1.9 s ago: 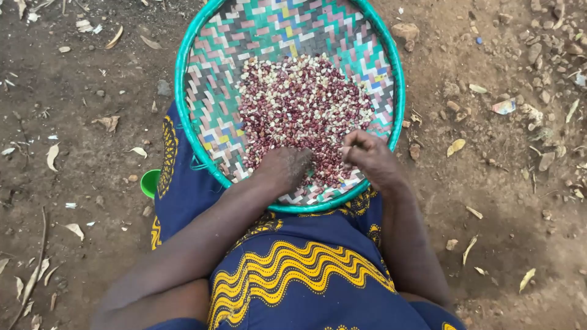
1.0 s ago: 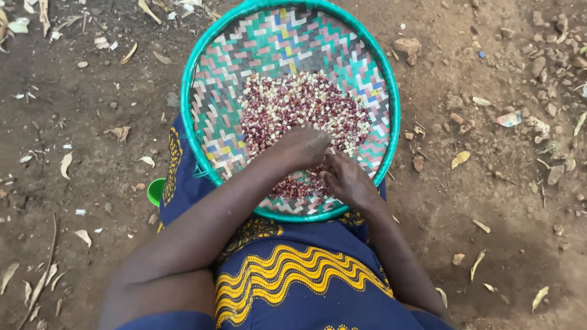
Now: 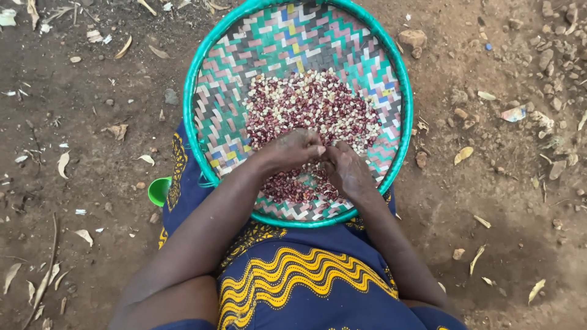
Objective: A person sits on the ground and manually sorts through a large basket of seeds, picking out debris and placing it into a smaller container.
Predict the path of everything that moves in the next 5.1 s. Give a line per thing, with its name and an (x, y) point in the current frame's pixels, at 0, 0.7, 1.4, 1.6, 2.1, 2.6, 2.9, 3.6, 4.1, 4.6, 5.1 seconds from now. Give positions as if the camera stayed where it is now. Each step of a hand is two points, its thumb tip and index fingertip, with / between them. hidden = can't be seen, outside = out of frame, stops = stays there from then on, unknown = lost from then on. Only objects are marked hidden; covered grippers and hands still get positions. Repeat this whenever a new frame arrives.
handful of pale maize kernels: hidden hidden (303, 152) (300, 146) hidden hidden hidden (281, 143) hidden hidden hidden
left hand: (319, 152)/(318, 156) (304, 170)/(301, 166) (310, 122)/(321, 146) (310, 113)/(323, 128) (289, 132)/(282, 135) (291, 168)/(290, 162) (298, 174)/(302, 168) (298, 119)/(300, 128) (291, 138)/(286, 144) (265, 155)/(262, 159) (271, 150)/(266, 149)
right hand: (327, 164)/(326, 163) (315, 170)/(315, 167) (339, 137)/(338, 138) (320, 148)/(306, 136) (304, 190)/(301, 186) (333, 165)/(324, 160) (327, 154)/(323, 153) (315, 167)/(315, 160) (298, 169)/(295, 163) (304, 164)/(298, 158) (292, 165)/(291, 159)

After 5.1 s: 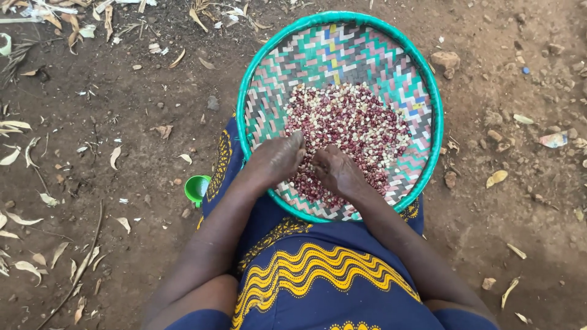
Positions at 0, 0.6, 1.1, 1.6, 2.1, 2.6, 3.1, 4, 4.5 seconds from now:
handful of pale maize kernels: hidden hidden hidden hidden hidden hidden hidden (362, 165) (399, 211)
left hand: (303, 155)/(297, 155) (291, 158)/(290, 162) (293, 162)/(292, 166) (293, 158)/(289, 161) (288, 162)/(288, 168) (297, 168)/(296, 171) (331, 141)/(329, 141) (348, 128)/(367, 117) (302, 156)/(307, 153)
right hand: (319, 172)/(318, 167) (320, 170)/(318, 163) (333, 163)/(327, 155) (318, 171)/(317, 167) (314, 165)/(309, 162) (301, 179)/(303, 173) (328, 142)/(320, 140) (389, 151)/(370, 137) (414, 205)/(405, 197)

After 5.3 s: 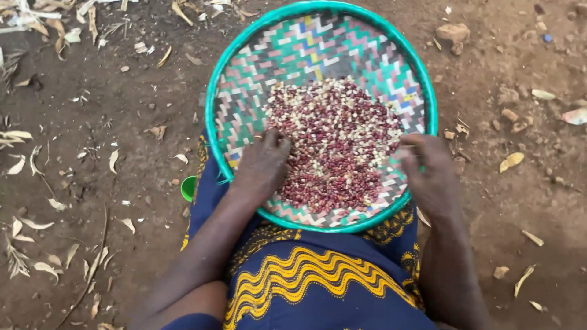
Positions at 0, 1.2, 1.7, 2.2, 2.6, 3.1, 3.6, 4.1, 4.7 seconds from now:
left hand: (280, 163)/(284, 146) (318, 156)/(322, 157) (308, 145)/(314, 145) (301, 171)/(303, 176) (301, 164)/(300, 167) (293, 156)/(297, 156) (285, 175)/(288, 183) (296, 178)/(293, 178) (299, 165)/(298, 162)
right hand: (401, 157)/(399, 141) (340, 172)/(343, 172) (329, 184)/(328, 177) (338, 164)/(328, 158) (315, 175)/(313, 171) (312, 176)/(313, 170) (319, 169)/(318, 166) (324, 157)/(318, 151) (308, 182)/(309, 173)

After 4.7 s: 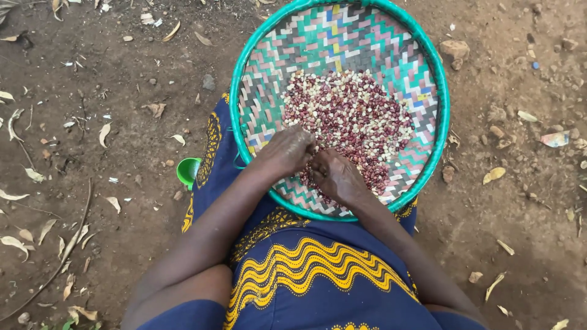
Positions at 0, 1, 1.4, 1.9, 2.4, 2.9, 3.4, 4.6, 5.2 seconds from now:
left hand: (308, 157)/(307, 154) (310, 133)/(307, 138) (296, 148)/(297, 149) (299, 151)/(295, 150) (305, 152)/(306, 150) (291, 151)/(296, 148) (297, 148)/(294, 147) (296, 159)/(297, 156) (299, 166)/(297, 166)
right hand: (314, 176)/(315, 167) (336, 158)/(335, 145) (321, 164)/(320, 158) (334, 144)/(332, 142) (307, 159)/(311, 156) (311, 156)/(311, 147) (308, 160)/(306, 155) (318, 167)/(315, 162) (332, 141)/(332, 136)

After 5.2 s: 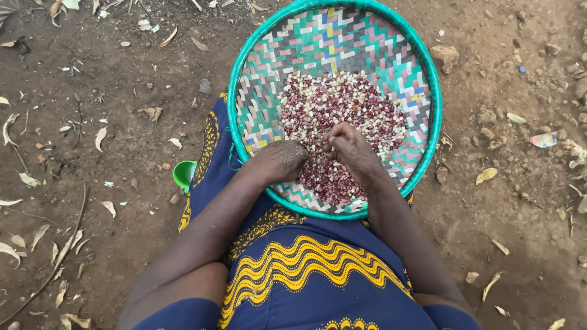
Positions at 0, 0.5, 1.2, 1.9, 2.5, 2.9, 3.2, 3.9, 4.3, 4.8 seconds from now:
left hand: (297, 167)/(295, 167) (299, 136)/(301, 135) (308, 151)/(307, 148) (300, 149)/(298, 143) (292, 166)/(295, 162) (294, 166)/(297, 162) (307, 144)/(307, 149) (298, 157)/(300, 158) stops
right hand: (330, 142)/(330, 137) (323, 149)/(317, 143) (322, 152)/(322, 149) (322, 149)/(319, 144) (322, 151)/(320, 145) (316, 158)/(311, 155) (314, 164)/(314, 158) (341, 129)/(334, 131) (317, 162)/(317, 157) (341, 136)/(340, 132)

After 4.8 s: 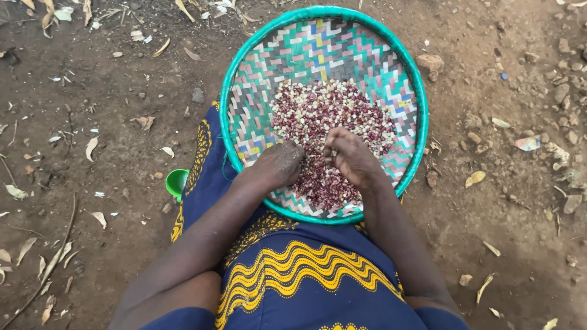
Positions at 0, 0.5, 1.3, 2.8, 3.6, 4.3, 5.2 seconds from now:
left hand: (292, 164)/(292, 163) (308, 154)/(307, 158) (308, 172)/(307, 173) (308, 175)/(313, 175) (315, 157)/(320, 155) (296, 122)/(306, 129) (309, 168)/(307, 166)
right hand: (330, 142)/(330, 139) (328, 175)/(329, 171) (330, 166)/(327, 163) (346, 153)/(341, 148) (332, 155)/(331, 150) (312, 188)/(328, 159) (329, 172)/(325, 170)

